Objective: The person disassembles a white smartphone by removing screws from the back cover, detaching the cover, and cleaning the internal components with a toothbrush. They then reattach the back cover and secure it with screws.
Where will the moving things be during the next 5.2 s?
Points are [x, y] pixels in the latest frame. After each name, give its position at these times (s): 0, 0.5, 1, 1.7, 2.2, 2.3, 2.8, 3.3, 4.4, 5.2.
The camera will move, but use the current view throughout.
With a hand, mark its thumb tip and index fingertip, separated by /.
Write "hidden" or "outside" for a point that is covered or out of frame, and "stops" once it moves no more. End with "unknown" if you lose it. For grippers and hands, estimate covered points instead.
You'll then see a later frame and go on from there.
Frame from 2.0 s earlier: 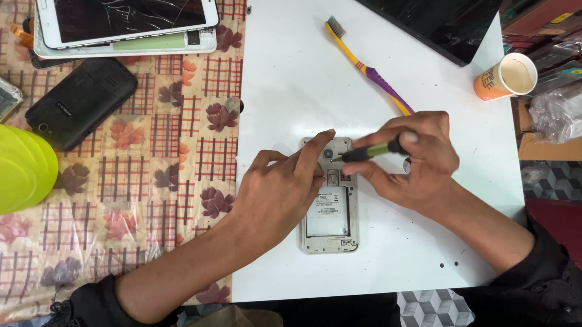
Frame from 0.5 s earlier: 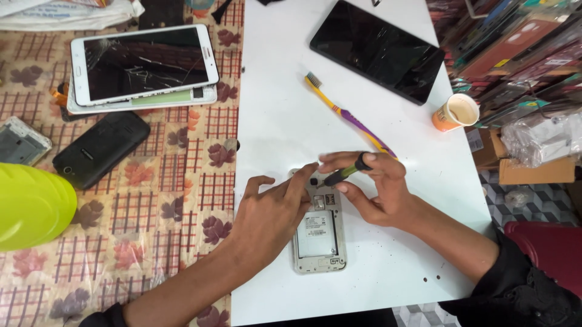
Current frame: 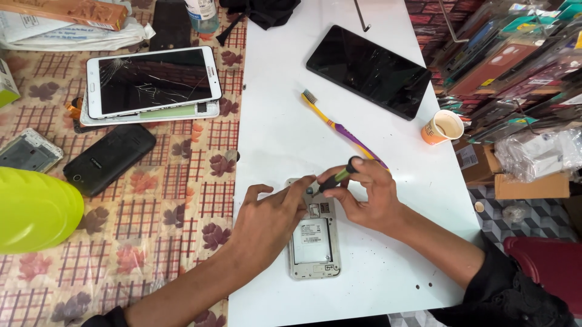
white smartphone with back cover off: [313, 228] [313, 228] [308, 219] [302, 210] [301, 211] [302, 211] [301, 211] [301, 210] [297, 207] [297, 207]
green and black screwdriver: [338, 177] [333, 182] [345, 184] [376, 201] [376, 206] [376, 206] [372, 209] [372, 212] [352, 229] [339, 232]
left hand: [304, 211]/[308, 178] [305, 210]/[307, 187] [299, 203]/[302, 181] [310, 209]/[311, 174] [309, 209]/[312, 174] [310, 210]/[312, 174] [312, 212]/[314, 173] [311, 213]/[316, 173] [290, 206]/[295, 182] [290, 206]/[293, 182]
right hand: [326, 189]/[352, 160] [326, 195]/[340, 170] [327, 194]/[364, 175] [345, 203]/[404, 199] [348, 209]/[406, 202] [348, 212]/[405, 204] [363, 220]/[351, 212] [394, 236]/[369, 225] [339, 238]/[362, 214] [332, 245]/[335, 220]

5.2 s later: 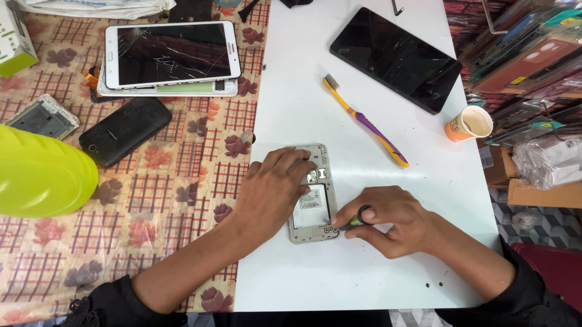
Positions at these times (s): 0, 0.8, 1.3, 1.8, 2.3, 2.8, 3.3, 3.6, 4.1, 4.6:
white smartphone with back cover off: [311, 193] [311, 195] [311, 195] [317, 200] [330, 228] stops
green and black screwdriver: [356, 221] [360, 226] [355, 222] [376, 202] [365, 182] stops
left hand: [304, 192]/[309, 169] [303, 194]/[307, 168] [303, 193]/[307, 166] [308, 200]/[301, 156] [324, 227]/[320, 174] stops
right hand: [345, 234]/[355, 208] [347, 248]/[364, 214] [349, 241]/[361, 209] [350, 215]/[398, 183] [346, 194]/[386, 170] [344, 198]/[380, 176] [357, 191]/[379, 168] [355, 191]/[380, 169] [353, 200]/[380, 176] [362, 192]/[381, 175]

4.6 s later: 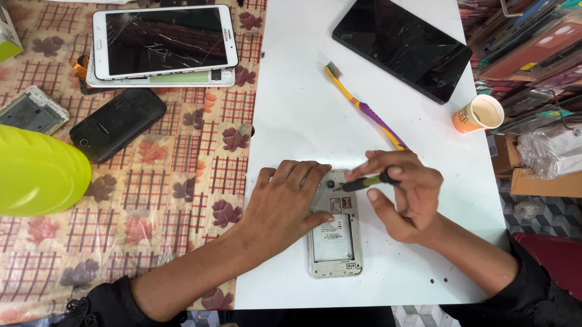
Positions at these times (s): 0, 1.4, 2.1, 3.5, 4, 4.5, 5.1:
left hand: [326, 224]/[321, 170] [327, 224]/[320, 170] [328, 226]/[321, 172] [329, 218]/[321, 174] [326, 207]/[322, 177] stops
right hand: [369, 188]/[391, 172] [347, 198]/[385, 168] [362, 192]/[393, 169] [364, 189]/[390, 171] [360, 190]/[398, 165] [355, 189]/[386, 163] [357, 192]/[377, 167]

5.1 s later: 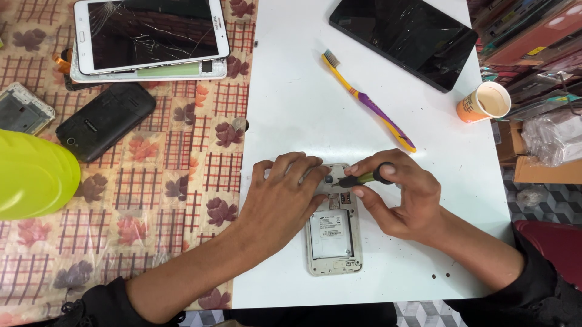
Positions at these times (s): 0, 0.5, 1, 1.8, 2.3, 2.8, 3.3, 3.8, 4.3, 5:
white smartphone with back cover off: [332, 220] [332, 219] [333, 219] [337, 228] [337, 228] [335, 228] [326, 203] stops
green and black screwdriver: [365, 178] [373, 177] [370, 180] [389, 203] [376, 207] [370, 238] [357, 260] [347, 264] [341, 264] [342, 259]
left hand: [323, 203]/[322, 172] [324, 202]/[325, 178] [321, 201]/[323, 176] [229, 154]/[236, 154] [204, 142]/[208, 151] [316, 253]/[329, 171] [305, 225]/[311, 155] stops
right hand: [357, 188]/[378, 163] [364, 185]/[398, 164] [359, 190]/[390, 167] [375, 210]/[425, 196] [364, 216]/[407, 200] [360, 246]/[395, 233] [347, 267]/[375, 261] [338, 267]/[356, 269] [336, 275]/[353, 270] [342, 258]/[356, 254]

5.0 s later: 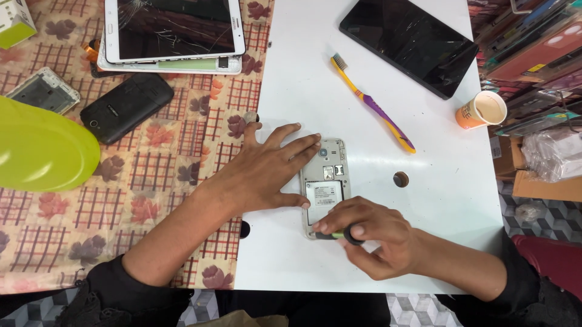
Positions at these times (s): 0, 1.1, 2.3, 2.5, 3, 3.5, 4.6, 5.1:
green and black screwdriver: [337, 235] [338, 239] [345, 241] [350, 240] [342, 244] [345, 245] [352, 248] [341, 243]
left hand: [304, 210]/[315, 147] [307, 211]/[317, 148] [309, 212]/[317, 150] [304, 210]/[323, 168] stops
right hand: [338, 238]/[350, 226] [338, 245]/[348, 238] [334, 250]/[358, 238] [338, 250]/[363, 238] [329, 249]/[353, 243] [330, 252]/[354, 244] [338, 250]/[365, 249] [331, 248]/[348, 242]

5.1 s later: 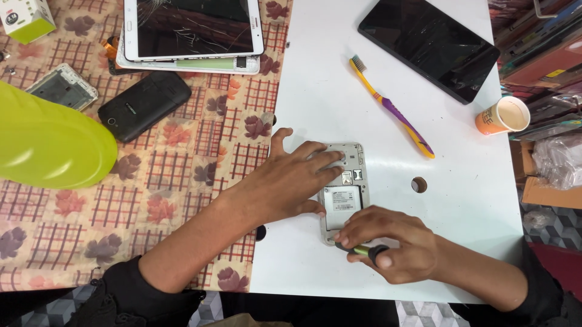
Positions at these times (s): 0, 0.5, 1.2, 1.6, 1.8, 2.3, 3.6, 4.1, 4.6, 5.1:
green and black screwdriver: [361, 250] [391, 245] [403, 219] [400, 220] [402, 224] [386, 244] [372, 244] [361, 243] [353, 243] [360, 242]
left hand: [317, 215]/[340, 173] [321, 238]/[345, 216] [245, 131]/[257, 142] [245, 126]/[262, 129] [274, 131]/[272, 125] [330, 226]/[332, 156] [324, 229]/[336, 159] [324, 226]/[335, 155] [323, 227]/[337, 157] [324, 226]/[333, 154]
right hand: [347, 253]/[373, 250] [378, 249]/[426, 245] [394, 234]/[391, 218] [387, 234]/[398, 222] [391, 232]/[426, 218] [377, 247]/[413, 241] [376, 248]/[384, 242] [362, 253]/[366, 240] [348, 252]/[350, 235] [366, 256]/[373, 248]

